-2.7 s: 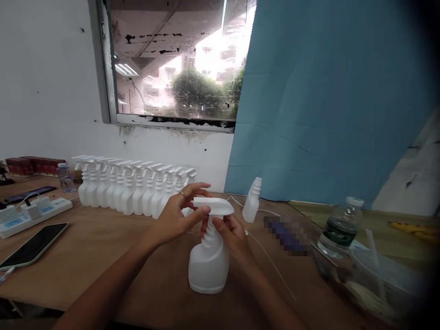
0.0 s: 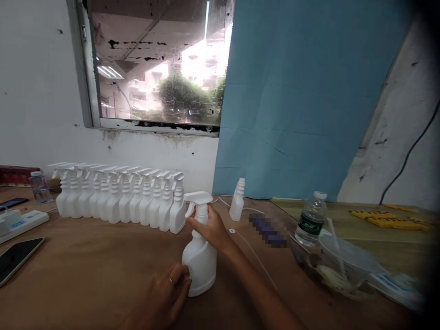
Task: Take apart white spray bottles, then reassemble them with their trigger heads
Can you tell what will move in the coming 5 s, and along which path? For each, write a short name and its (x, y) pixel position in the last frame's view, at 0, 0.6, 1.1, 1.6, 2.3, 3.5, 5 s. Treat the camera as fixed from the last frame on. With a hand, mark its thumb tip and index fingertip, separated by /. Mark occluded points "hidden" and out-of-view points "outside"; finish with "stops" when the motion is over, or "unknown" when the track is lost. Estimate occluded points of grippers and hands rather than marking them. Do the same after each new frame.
white spray bottle body: (199, 260) (191, 220) (190, 215) stops
white trigger spray head: (199, 201) (194, 183) (193, 179) stops
white trigger spray head: (209, 223) (209, 223) (209, 223) (213, 226) (197, 276) (202, 276) (194, 276)
thin white dip tube: (256, 255) (256, 255) (256, 255) (256, 255) (256, 255) (256, 255) (213, 215)
small white ring gasket: (232, 230) hidden hidden hidden (199, 272) hidden hidden
left hand: (186, 282)/(187, 281) (191, 287)/(191, 293) (216, 264)/(220, 248) (219, 243)/(217, 234) (196, 283)/(189, 281) (195, 284)/(198, 282) (195, 286)/(199, 267)
right hand: (188, 218)/(194, 210) (189, 197)/(195, 194) (192, 194)/(197, 186) unknown

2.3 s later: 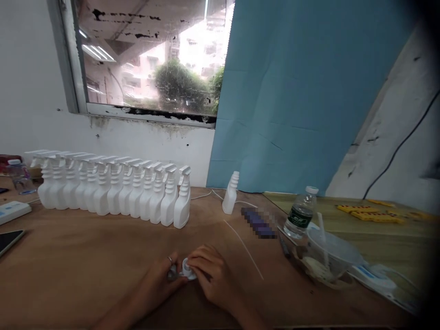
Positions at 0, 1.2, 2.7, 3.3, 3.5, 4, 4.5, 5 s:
white spray bottle body: (230, 194) (230, 194) (230, 194) (230, 194) (230, 194) (230, 194) (235, 188) (213, 221)
white trigger spray head: (186, 270) (191, 269) (183, 269) (181, 274) (181, 275) (223, 280) (324, 274) (428, 211)
thin white dip tube: (245, 247) (245, 247) (197, 207) (186, 215) (184, 216) (222, 223) (288, 227) (277, 190)
left hand: (186, 275)/(179, 273) (184, 277)/(187, 275) (184, 278)/(190, 259) (184, 279)/(186, 265) (185, 280)/(188, 269) (230, 287)/(222, 270) (242, 202)/(227, 190) (206, 236)/(208, 220)
right hand: (195, 266)/(186, 270) (218, 242)/(211, 240) (198, 220)/(198, 241) (189, 226)/(191, 245) (184, 230)/(187, 248) (240, 283)/(226, 263) (303, 270)/(312, 256) (383, 207)/(380, 199)

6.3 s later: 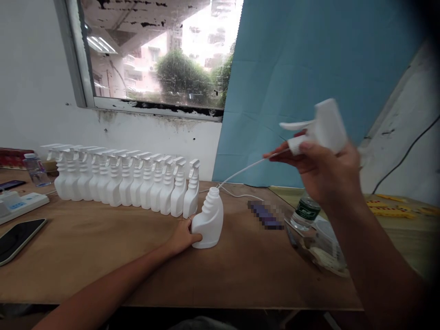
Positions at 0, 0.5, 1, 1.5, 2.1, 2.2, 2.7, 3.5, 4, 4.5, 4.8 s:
white spray bottle body: (208, 221) (211, 228) (211, 231) (214, 233) (211, 233) (212, 232) (211, 232) (211, 234) (210, 233) (212, 232) (215, 234)
white trigger spray head: (320, 130) (216, 184) stops
left hand: (198, 238)/(204, 221) (201, 244)/(208, 228) (203, 246)/(209, 226) (220, 181)/(220, 171) (217, 183)/(217, 178) (218, 184)/(218, 179) (219, 185)/(219, 184) (217, 184)/(216, 184) (217, 185)/(216, 184) (214, 184)/(213, 191) (186, 215)/(195, 211)
right hand: (292, 145)/(293, 138) (216, 195)/(213, 194) (217, 198)/(214, 196) (215, 197)/(213, 198) (217, 198)/(214, 188) (217, 198)/(214, 189) (215, 198)/(213, 189) (216, 196)/(211, 191) (213, 198)/(212, 193) (215, 195)/(209, 190) (203, 195)/(209, 202)

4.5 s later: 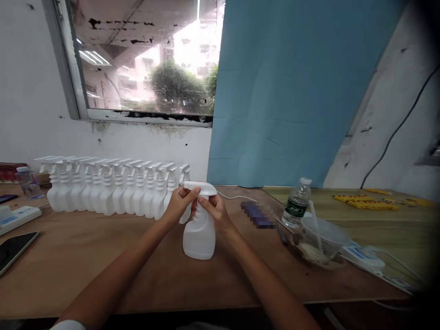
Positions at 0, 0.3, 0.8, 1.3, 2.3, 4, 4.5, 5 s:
white spray bottle body: (199, 235) (204, 236) (202, 233) (204, 227) (193, 207) stops
white trigger spray head: (201, 190) (205, 190) (204, 189) (209, 188) (198, 173) stops
left hand: (199, 188)/(200, 195) (175, 220)/(184, 216) (193, 285)/(200, 280) stops
right hand: (201, 199)/(196, 195) (191, 199)/(198, 206) (191, 201)/(198, 201) (202, 220)/(209, 202) (196, 200)/(199, 189) (221, 213)/(221, 209) (221, 213)/(220, 210) (211, 205)/(211, 203)

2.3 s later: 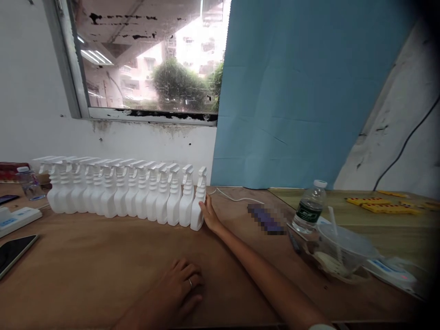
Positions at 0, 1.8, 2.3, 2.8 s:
right hand: (201, 202)/(203, 190) (228, 216)/(227, 212) (228, 216)/(226, 213) (217, 208)/(216, 205)

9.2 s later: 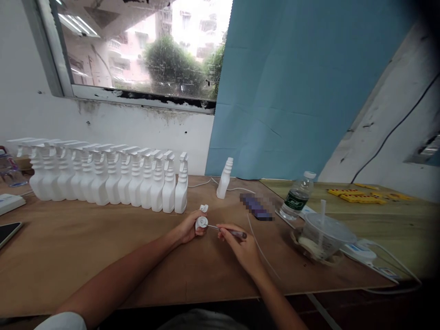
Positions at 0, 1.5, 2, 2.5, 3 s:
white spray bottle body: (181, 194) (181, 194) (185, 190) (219, 203) (203, 204)
white trigger spray head: (183, 158) (183, 158) (193, 159) (254, 172) (334, 157)
white trigger spray head: (202, 219) (214, 225) stops
small screwdriver: (230, 232) (231, 199) (200, 172) (258, 192) (294, 158)
left hand: (207, 215)/(203, 219) (216, 223)/(211, 211) (202, 210)/(200, 203) (206, 208)/(206, 201) (194, 199)/(202, 206)
right hand: (223, 230)/(217, 229) (219, 192)/(216, 196) (191, 167)/(194, 168) (242, 173)/(237, 176) (329, 157)/(319, 152)

